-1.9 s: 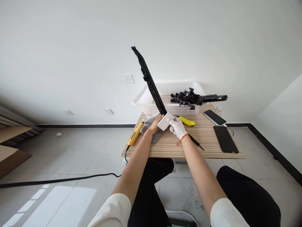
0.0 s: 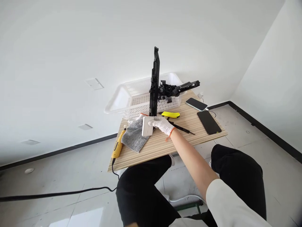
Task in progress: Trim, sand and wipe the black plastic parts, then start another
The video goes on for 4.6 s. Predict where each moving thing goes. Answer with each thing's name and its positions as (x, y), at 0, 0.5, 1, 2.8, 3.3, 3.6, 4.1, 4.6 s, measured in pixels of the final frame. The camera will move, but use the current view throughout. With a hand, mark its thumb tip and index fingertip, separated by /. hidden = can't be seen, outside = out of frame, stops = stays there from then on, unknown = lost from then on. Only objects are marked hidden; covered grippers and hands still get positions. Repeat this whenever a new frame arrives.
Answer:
long black plastic part: (150, 90) (153, 91) (145, 95) hidden (126, 98) stops
white and gray sanding block: (148, 128) (148, 130) hidden (154, 120) (149, 121) (151, 119) (153, 122) (152, 124)

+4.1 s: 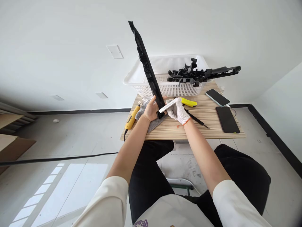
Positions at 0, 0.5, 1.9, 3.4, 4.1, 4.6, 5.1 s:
long black plastic part: (149, 73) (148, 72) (151, 70) (153, 71) (155, 72) (145, 73) (150, 71)
white and gray sanding block: (168, 105) (167, 107) (158, 111) (162, 107) stops
left hand: (156, 94)/(167, 98) (154, 94)/(164, 95) (155, 95)/(163, 95) (153, 96)/(164, 95) (154, 96)/(164, 94) (151, 94)/(159, 91) (154, 95)/(162, 92)
right hand: (176, 93)/(166, 105) (169, 100)/(163, 103) (161, 108)/(164, 95) (155, 110)/(161, 113) (155, 111)/(161, 114) (157, 110)/(160, 105) (156, 109)/(159, 103)

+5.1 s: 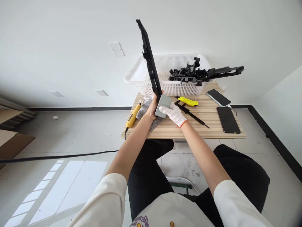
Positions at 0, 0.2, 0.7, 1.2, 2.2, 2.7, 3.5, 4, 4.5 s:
long black plastic part: (151, 69) (151, 69) (153, 68) (153, 68) (155, 66) (156, 70) (165, 74) (166, 74) (165, 77)
white and gray sanding block: (163, 106) (161, 109) (163, 107) (163, 107) (164, 105) (175, 97) (174, 97) (176, 100) (177, 100)
left hand: (155, 94)/(164, 91) (155, 93)/(164, 91) (156, 93)/(165, 92) (157, 94)/(165, 91) (158, 94)/(166, 93) (158, 93)/(165, 91) (164, 98)/(167, 97) (165, 98)/(166, 97) (165, 99)/(164, 99)
right hand: (158, 108)/(160, 102) (157, 109)/(160, 100) (159, 107)/(162, 99) (158, 109)/(160, 100) (158, 107)/(161, 99) (171, 95)/(169, 98) (174, 101)/(181, 91) (179, 95)/(177, 93) (173, 96)/(175, 93)

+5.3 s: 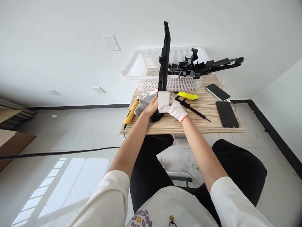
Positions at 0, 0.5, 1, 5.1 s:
white and gray sanding block: (164, 102) (167, 98) (163, 100) (167, 92)
left hand: (162, 95)/(165, 95) (162, 93)/(167, 96) (156, 89)/(167, 93) (155, 89)/(168, 92)
right hand: (159, 100)/(160, 95) (162, 95)/(162, 92) (160, 100)/(160, 97) (170, 89)/(163, 90)

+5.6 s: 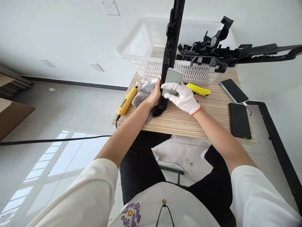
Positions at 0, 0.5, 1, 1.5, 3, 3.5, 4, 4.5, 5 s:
white and gray sanding block: (172, 83) (171, 84) (171, 84) (170, 84) (171, 84) (170, 88) (170, 89) stops
right hand: (164, 94)/(160, 88) (165, 95)/(162, 88) (164, 94)/(161, 88) (165, 95)/(161, 89) (167, 94)/(164, 89) (167, 96)/(163, 91) (167, 97)/(163, 93) stops

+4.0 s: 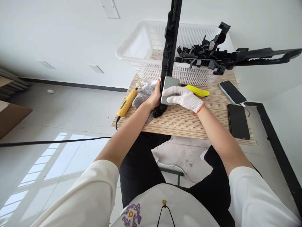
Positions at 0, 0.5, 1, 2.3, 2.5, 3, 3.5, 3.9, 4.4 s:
white and gray sanding block: (170, 91) (170, 92) (170, 93) (171, 85) (171, 89) (169, 93) (169, 90) (171, 85) (169, 90)

